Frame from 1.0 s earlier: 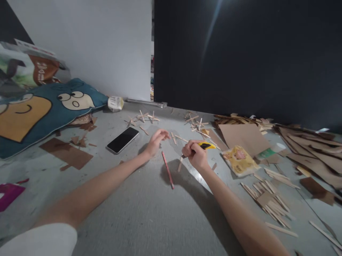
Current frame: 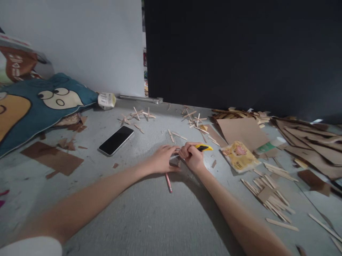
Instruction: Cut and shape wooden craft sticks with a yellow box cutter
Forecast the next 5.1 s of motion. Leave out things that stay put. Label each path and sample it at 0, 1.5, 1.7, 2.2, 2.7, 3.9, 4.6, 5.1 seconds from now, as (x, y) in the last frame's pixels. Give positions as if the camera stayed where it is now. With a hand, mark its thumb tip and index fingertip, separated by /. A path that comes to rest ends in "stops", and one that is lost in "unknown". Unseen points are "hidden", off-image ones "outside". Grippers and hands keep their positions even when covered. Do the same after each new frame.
wooden craft stick: (179, 163) (179, 163) (178, 162) (177, 163) (178, 161) (178, 163) (178, 164) (177, 149)
left hand: (182, 173)/(183, 152) (180, 169)/(183, 145) (179, 172)/(178, 146) (179, 172)/(180, 145) (178, 171)/(182, 150) (180, 173)/(180, 156) (182, 169)/(178, 155) (182, 163)/(180, 154)

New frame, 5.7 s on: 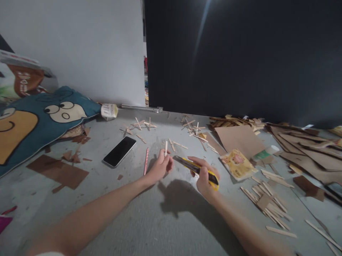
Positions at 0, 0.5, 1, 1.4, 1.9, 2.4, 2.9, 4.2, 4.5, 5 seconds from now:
yellow and black box cutter: (199, 171) (190, 174) (189, 174) (189, 173) (189, 174) (189, 174) (190, 173) (192, 168) (192, 168) (197, 162)
left hand: (173, 154)/(171, 156) (172, 155)/(171, 164) (173, 156)/(171, 164) (173, 156)/(170, 164) (173, 157)/(171, 164) (172, 156)/(170, 164) (173, 157)/(171, 164) (173, 152)/(172, 165) (173, 152)/(173, 163) (174, 155)/(175, 163)
right hand: (198, 165)/(186, 158) (183, 172)/(183, 163) (182, 171)/(181, 164) (182, 172)/(181, 163) (182, 172)/(180, 165) (182, 172)/(181, 164) (184, 171)/(182, 164) (188, 165)/(186, 163) (188, 163)/(186, 161) (196, 157)/(190, 156)

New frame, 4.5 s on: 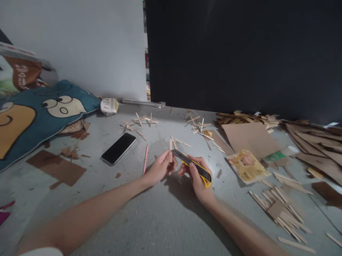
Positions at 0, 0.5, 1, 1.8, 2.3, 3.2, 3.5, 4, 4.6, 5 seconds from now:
yellow and black box cutter: (194, 168) (201, 161) (188, 175) (188, 172) (200, 156) (189, 155) (189, 156) (192, 152) (191, 156) (191, 155)
wooden craft stick: (171, 146) (172, 147) (182, 158) (176, 154) (169, 136) stops
left hand: (174, 151)/(174, 162) (176, 154)/(177, 161) (179, 168)/(182, 170) (177, 161)/(177, 167) (176, 140)/(172, 144) (176, 142)/(173, 139) (176, 143)/(173, 139) (172, 139)/(171, 141) (173, 139)/(173, 144) (174, 140)/(175, 142)
right hand: (190, 163)/(188, 160) (199, 157)/(193, 155) (185, 165)/(180, 165) (187, 163)/(183, 165) (191, 147)/(190, 152) (181, 154)/(181, 147) (181, 154)/(180, 147) (186, 151)/(186, 143) (185, 153)/(182, 145) (184, 154)/(180, 144)

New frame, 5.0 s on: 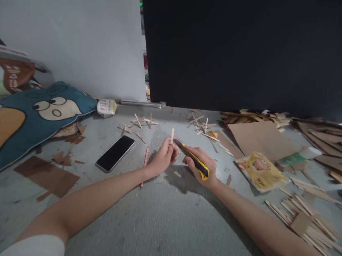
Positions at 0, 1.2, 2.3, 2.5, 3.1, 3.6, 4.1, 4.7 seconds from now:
yellow and black box cutter: (196, 160) (194, 162) (197, 153) (197, 154) (196, 155) (196, 158) (196, 158) (208, 158)
right hand: (187, 158)/(184, 148) (186, 158)/(184, 150) (192, 149)/(187, 143) (191, 150)/(187, 143) (191, 149)/(187, 145) (191, 154)/(187, 147) (190, 154)/(186, 148) (202, 151)/(195, 148)

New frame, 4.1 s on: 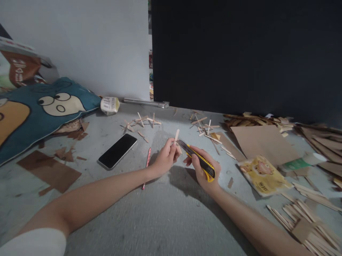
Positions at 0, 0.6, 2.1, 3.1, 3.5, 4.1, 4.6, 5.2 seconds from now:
yellow and black box cutter: (199, 159) (210, 159) (195, 172) (196, 168) (188, 177) (200, 167) (206, 164) (211, 152)
wooden craft stick: (176, 137) (178, 139) (180, 144) (186, 147) (174, 139) (188, 158) (177, 137) (175, 138)
left hand: (178, 142)/(179, 147) (180, 144)/(182, 148) (182, 146)/(181, 151) (184, 151)/(183, 156) (177, 142)/(175, 147) (188, 160)/(190, 162) (180, 144)/(178, 145) (180, 145)/(176, 145)
right hand: (193, 155)/(189, 148) (205, 152)/(198, 148) (188, 158)/(185, 161) (187, 155)/(183, 154) (182, 162)/(178, 165) (192, 154)/(193, 161) (206, 156)/(197, 147) (205, 147)/(199, 146)

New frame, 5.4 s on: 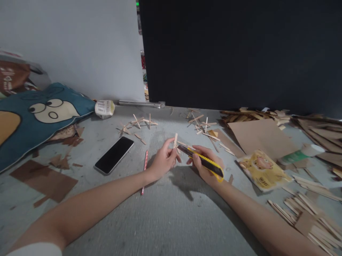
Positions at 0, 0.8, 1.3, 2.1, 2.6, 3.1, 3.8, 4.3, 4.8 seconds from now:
yellow and black box cutter: (203, 160) (198, 167) (196, 166) (198, 159) (200, 157) (196, 168) (197, 165) (198, 165) (193, 164)
left hand: (180, 148)/(178, 141) (181, 150)/(179, 143) (179, 150)/(180, 142) (180, 149)/(180, 142) (180, 147)/(181, 144) (179, 146)/(179, 145) (180, 147)/(176, 149) (177, 145)/(177, 148) (176, 144)/(174, 148)
right hand: (192, 154)/(192, 147) (189, 160)/(184, 151) (188, 156)/(184, 151) (191, 150)/(186, 148) (192, 149)/(185, 148) (186, 159)/(183, 157) (187, 157)/(182, 157) (187, 156)/(181, 156) (181, 158)/(179, 154)

